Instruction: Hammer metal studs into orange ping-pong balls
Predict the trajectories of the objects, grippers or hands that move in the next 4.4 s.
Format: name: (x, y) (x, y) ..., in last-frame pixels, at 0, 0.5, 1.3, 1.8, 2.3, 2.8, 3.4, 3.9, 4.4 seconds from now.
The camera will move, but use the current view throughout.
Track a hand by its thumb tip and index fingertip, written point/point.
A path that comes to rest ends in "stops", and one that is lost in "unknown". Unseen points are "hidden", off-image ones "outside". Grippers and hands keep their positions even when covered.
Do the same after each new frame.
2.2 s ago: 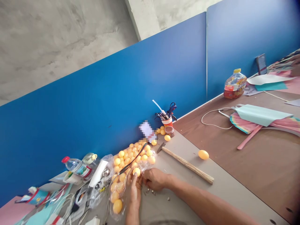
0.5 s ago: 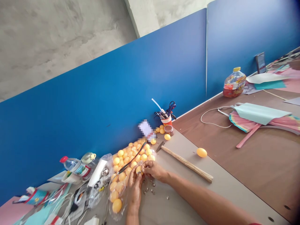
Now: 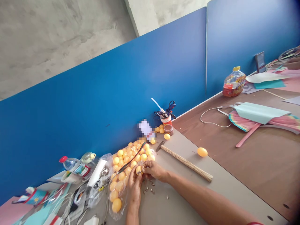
wooden-handled hammer: (185, 161) (185, 161) (185, 161) (185, 161) (185, 161) (185, 161) (184, 163) (160, 177) (163, 174)
right hand: (140, 171)/(144, 172) (142, 172)/(143, 172) (145, 173)/(144, 174) (144, 173)/(144, 172) (145, 173)/(144, 171) (158, 152)/(155, 148) (167, 150)/(167, 150) (144, 160)/(147, 166) (146, 166)/(148, 171)

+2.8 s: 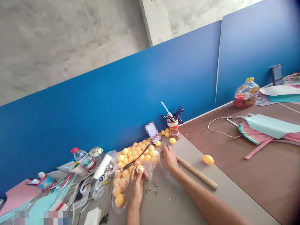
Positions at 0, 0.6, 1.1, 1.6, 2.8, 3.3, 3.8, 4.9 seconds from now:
wooden-handled hammer: (188, 166) (189, 168) (166, 176) (168, 174) (187, 179) (185, 179) (186, 179) (188, 180)
orange ping-pong ball with studs: (140, 169) (141, 170) (142, 170) (143, 170) (157, 175) stops
right hand: (163, 154)/(160, 150) (172, 154)/(171, 154) (150, 159)/(152, 166) (151, 165)/(152, 171) (169, 171)/(166, 172) (166, 173)/(163, 174) (166, 172)/(165, 175) (168, 172)/(166, 174)

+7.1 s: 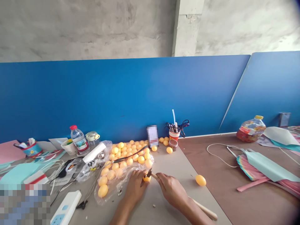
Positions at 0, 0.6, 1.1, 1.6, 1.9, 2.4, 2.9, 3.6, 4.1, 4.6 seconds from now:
wooden-handled hammer: (180, 194) (179, 193) (180, 193) (180, 192) (179, 193) (178, 192) (189, 186) (186, 188) stops
small metal stud: (154, 206) (154, 206) (154, 206) (154, 206) (154, 206) (154, 206) (154, 206) hidden hidden (154, 178)
left hand: (146, 181)/(149, 173) (145, 181)/(149, 173) (145, 181)/(149, 172) (144, 182)/(146, 168) (145, 182)/(147, 174) (145, 182)/(147, 174) (144, 177)/(143, 170) (143, 179)/(144, 171) (144, 180)/(146, 173) (144, 182)/(148, 173)
right hand: (159, 177)/(157, 180) (159, 177)/(157, 181) (160, 176)/(158, 180) (159, 178)/(157, 182) (158, 179)/(157, 183) (158, 177)/(157, 181) (167, 171)/(166, 172) (156, 208)/(152, 207) (156, 195)/(154, 199) (156, 180)/(156, 181)

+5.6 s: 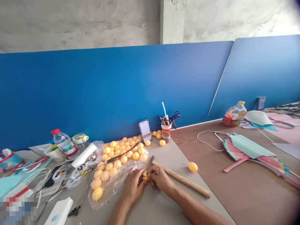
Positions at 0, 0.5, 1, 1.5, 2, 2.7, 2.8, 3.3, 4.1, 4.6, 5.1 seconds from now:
wooden-handled hammer: (179, 178) (179, 178) (179, 178) (179, 178) (179, 178) (181, 178) (179, 181) (173, 181) (174, 177) (178, 176) (176, 176)
orange ping-pong ball with studs: (146, 176) (146, 176) (145, 176) (146, 176) (146, 176) (142, 173) (142, 173) (142, 174) (141, 173) (142, 174) (141, 171)
left hand: (143, 180)/(146, 171) (143, 181)/(147, 172) (143, 181)/(147, 173) (144, 181)/(148, 173) (143, 181)/(147, 173) (140, 178)/(143, 169) (140, 178)/(143, 169) (141, 178)/(142, 169) (139, 178)/(142, 169) (139, 179)/(142, 169) (140, 174)/(140, 166)
right hand: (148, 175)/(148, 176) (149, 177)/(149, 177) (150, 177)/(149, 178) (150, 177)/(149, 176) (150, 172)/(151, 174) (162, 166)/(161, 168) (162, 163)/(162, 168) (155, 168)/(158, 177) (161, 161)/(160, 169) (164, 161)/(164, 167) (165, 160)/(164, 166)

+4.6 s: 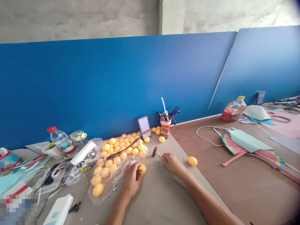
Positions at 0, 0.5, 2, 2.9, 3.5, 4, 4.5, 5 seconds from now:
orange ping-pong ball with studs: (142, 169) (141, 167) (140, 167) (140, 167) (141, 168) (140, 166) (133, 163) (135, 163)
left hand: (139, 174)/(142, 165) (139, 170)/(140, 162) (140, 170)/(139, 163) (141, 170)/(139, 162) (142, 170)/(140, 162) (140, 170)/(139, 162) (134, 165)/(132, 158) (135, 166)/(133, 159)
right hand: (164, 156)/(163, 162) (165, 156)/(164, 162) (164, 156)/(164, 162) (164, 156)/(164, 162) (164, 156)/(164, 162) (164, 156)/(163, 160) (144, 182)/(137, 178) (143, 180)/(142, 184)

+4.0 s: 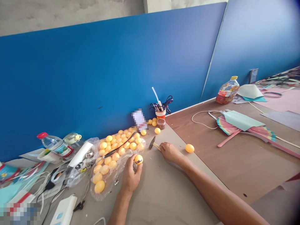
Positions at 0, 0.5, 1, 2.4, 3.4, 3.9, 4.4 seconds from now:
orange ping-pong ball with studs: (138, 159) (132, 157) (133, 157) (141, 162) stops
small metal stud: hidden hidden hidden (145, 157) (150, 172) hidden hidden
left hand: (139, 163)/(137, 155) (133, 159)/(129, 153) (134, 160)/(131, 153) (141, 165)/(140, 157) stops
right hand: (161, 146)/(161, 151) (143, 174)/(137, 171) (142, 172)/(143, 175) (151, 158)/(146, 159) (147, 162)/(145, 162) (153, 180)/(150, 177) (156, 173)/(155, 177)

